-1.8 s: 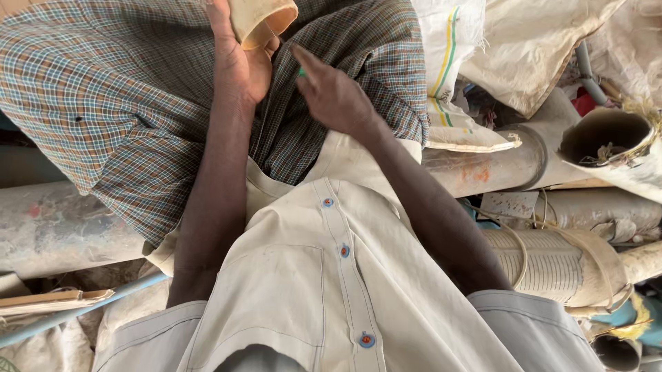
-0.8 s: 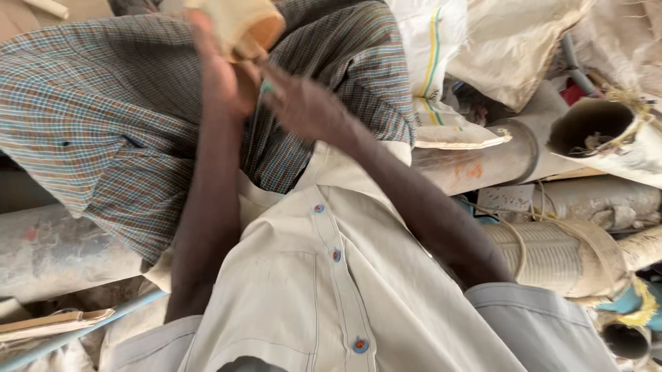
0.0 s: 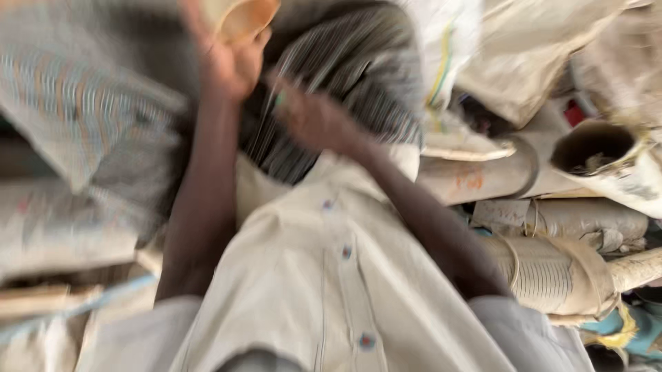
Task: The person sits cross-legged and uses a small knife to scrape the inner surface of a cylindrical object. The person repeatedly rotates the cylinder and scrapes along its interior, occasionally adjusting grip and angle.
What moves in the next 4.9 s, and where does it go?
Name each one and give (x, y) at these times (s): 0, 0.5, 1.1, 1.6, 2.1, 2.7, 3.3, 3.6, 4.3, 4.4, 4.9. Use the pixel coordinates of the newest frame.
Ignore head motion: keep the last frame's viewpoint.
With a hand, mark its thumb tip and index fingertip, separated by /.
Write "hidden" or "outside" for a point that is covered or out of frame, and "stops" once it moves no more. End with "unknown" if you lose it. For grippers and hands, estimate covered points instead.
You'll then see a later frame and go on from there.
short cream plastic pipe fitting: (242, 14) (247, 17) (263, 17) (247, 15) (235, 16) (238, 15) (239, 17) (237, 22) (243, 14) (237, 15) (245, 25)
green-handled knife: (278, 94) (275, 70) (299, 70) (282, 92) (275, 88) (274, 92) (279, 79) (288, 69) (292, 60) (281, 98) (293, 55)
left hand: (183, 9)/outside (194, 6)/outside (203, 10)/(235, 1) (200, 5)/outside (178, 17)/outside (179, 19)/outside (177, 14)/outside (175, 16)/outside (189, 13)/outside (185, 14)/outside (188, 19)/(236, 1)
right hand: (275, 88)/(274, 51) (283, 91)/(281, 59) (289, 103)/(293, 77) (292, 107)/(290, 74) (279, 101)/(275, 68) (289, 98)/(287, 63) (281, 101)/(280, 66) (279, 95)/(278, 56) (293, 92)/(287, 55) (287, 98)/(279, 62) (283, 97)/(276, 63)

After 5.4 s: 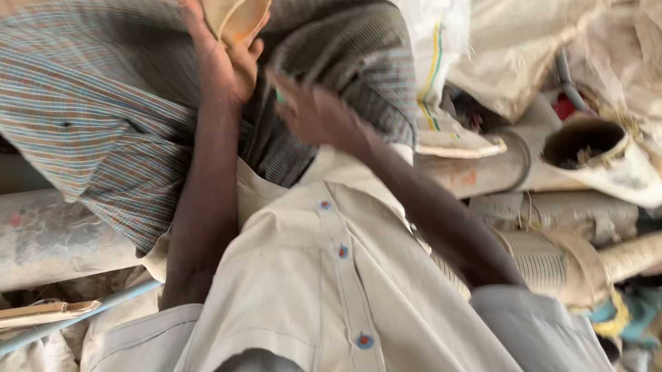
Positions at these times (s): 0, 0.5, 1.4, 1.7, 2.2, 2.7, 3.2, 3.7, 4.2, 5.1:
short cream plastic pipe fitting: (237, 17) (263, 28) (234, 24) (246, 20) (248, 26) (260, 26) (259, 18) (260, 22) (240, 10) outside
green-handled knife: (279, 90) (305, 64) (272, 103) (273, 80) (284, 74) (297, 67) (288, 69) (293, 96) (283, 70) (278, 64)
left hand: (188, 13)/(235, 2) (209, 14)/(248, 12) (192, 11)/(230, 9) (199, 14)/(231, 11) (208, 13)/(236, 15) (219, 14)/(249, 6) (212, 15)/(247, 9) (210, 19)/(247, 11) (193, 16)/(229, 3) (192, 11)/(212, 3)
right hand: (291, 99)/(285, 59) (301, 94)/(297, 65) (277, 96)/(270, 54) (290, 84)/(281, 50) (293, 93)/(281, 63) (294, 92)/(291, 52) (286, 93)/(283, 56) (287, 93)/(282, 58) (287, 103)/(279, 80) (289, 97)/(278, 58)

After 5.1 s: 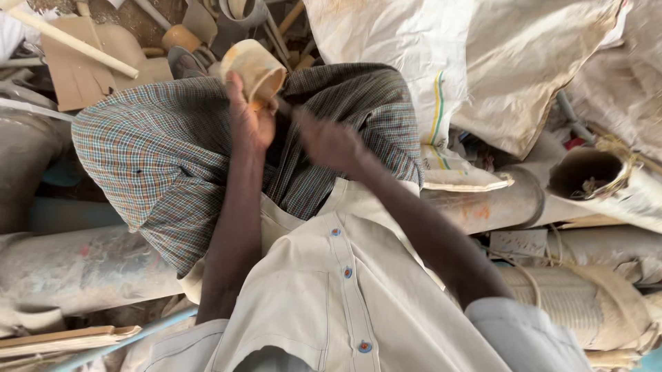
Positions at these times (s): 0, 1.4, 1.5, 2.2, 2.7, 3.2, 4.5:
short cream plastic pipe fitting: (254, 72) (258, 77) (265, 83) (261, 97) (263, 78) (249, 85) (251, 79)
green-handled knife: (295, 117) (291, 132) (300, 109) (302, 132) (292, 131) (285, 141) (285, 139)
left hand: (229, 83)/(244, 75) (234, 82)/(251, 79) (240, 80)/(258, 79) (242, 100)/(253, 95) (241, 91)/(257, 88) (225, 86)/(246, 80) (223, 89)/(244, 82)
right hand: (304, 142)/(295, 113) (285, 146)/(281, 118) (294, 132)/(291, 105) (299, 146)/(298, 121) (303, 150)/(299, 127) (288, 146)/(284, 116) (287, 154)/(285, 130)

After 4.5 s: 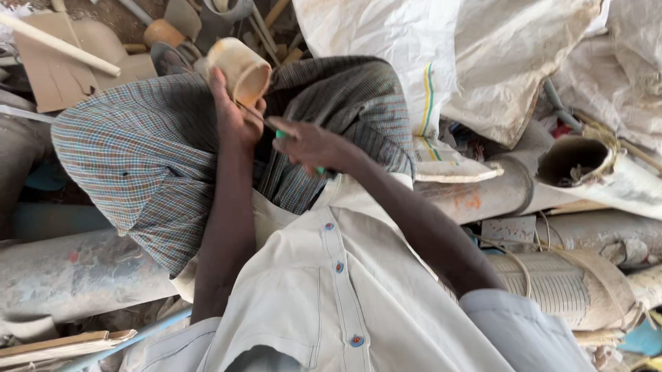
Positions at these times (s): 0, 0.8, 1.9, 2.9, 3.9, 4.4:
short cream plastic pipe fitting: (240, 70) (241, 76) (241, 78) (252, 73) (243, 63) (255, 50)
green-handled knife: (277, 130) (270, 134) (281, 131) (288, 118) (291, 116) (299, 123)
left hand: (211, 82)/(233, 73) (210, 81)/(233, 79) (214, 77)/(234, 70) (228, 77)/(244, 71) (233, 84)/(234, 77) (241, 78)/(238, 71)
right hand: (280, 145)/(277, 121) (279, 136)/(276, 107) (281, 143)/(281, 123) (283, 129)/(287, 106) (294, 145)/(297, 124) (301, 147)/(299, 131)

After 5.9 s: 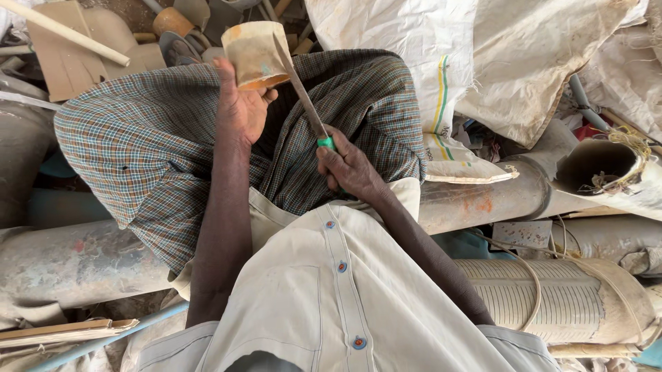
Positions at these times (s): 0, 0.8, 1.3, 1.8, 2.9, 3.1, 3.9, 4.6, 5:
short cream plastic pipe fitting: (257, 55) (244, 58) (238, 57) (234, 59) (232, 56) (240, 55) (231, 57) (231, 56) (239, 65)
green-handled knife: (321, 133) (319, 135) (317, 125) (329, 108) (305, 131) (290, 133) (289, 127) (293, 126) (295, 121)
left hand: (215, 73)/(250, 54) (199, 72)/(245, 49) (200, 72)/(233, 53) (194, 71)/(231, 52) (189, 69)/(228, 44) (204, 65)/(235, 47) (189, 71)/(222, 47) (186, 68)/(218, 41) (199, 67)/(226, 42)
right hand: (319, 149)/(316, 129) (320, 150)/(319, 126) (315, 137)/(317, 111) (314, 122)/(317, 93) (299, 146)/(304, 117) (290, 150)/(289, 127) (289, 138)/(289, 113) (287, 147)/(288, 122) (293, 142)/(293, 122)

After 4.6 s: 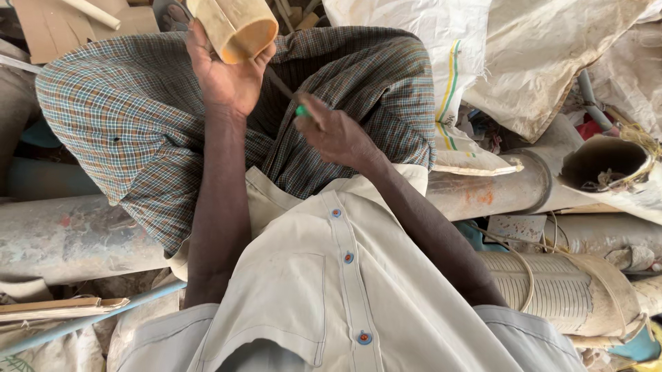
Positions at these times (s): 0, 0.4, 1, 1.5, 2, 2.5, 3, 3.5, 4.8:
short cream plastic pipe fitting: (234, 24) (242, 34) (217, 29) (218, 33) (235, 37) (204, 34) (226, 33) (236, 41) (246, 40)
green-handled knife: (298, 105) (300, 101) (283, 127) (290, 115) (302, 92) (282, 117) (291, 112) (302, 73) (286, 95)
left hand: (183, 34)/(219, 6) (199, 33)/(228, 8) (169, 38)/(211, 7) (170, 40)/(203, 6) (181, 47)/(212, 14) (160, 42)/(194, 6) (179, 44)/(200, 14) (202, 42)/(213, 23) (215, 37)/(231, 29)
right hand: (291, 127)/(292, 101) (297, 122)/(297, 101) (295, 129)/(294, 108) (293, 127)/(291, 106) (304, 120)/(302, 96) (297, 127)/(289, 97) (296, 124)/(290, 94) (304, 107)/(297, 77) (297, 109)/(295, 80)

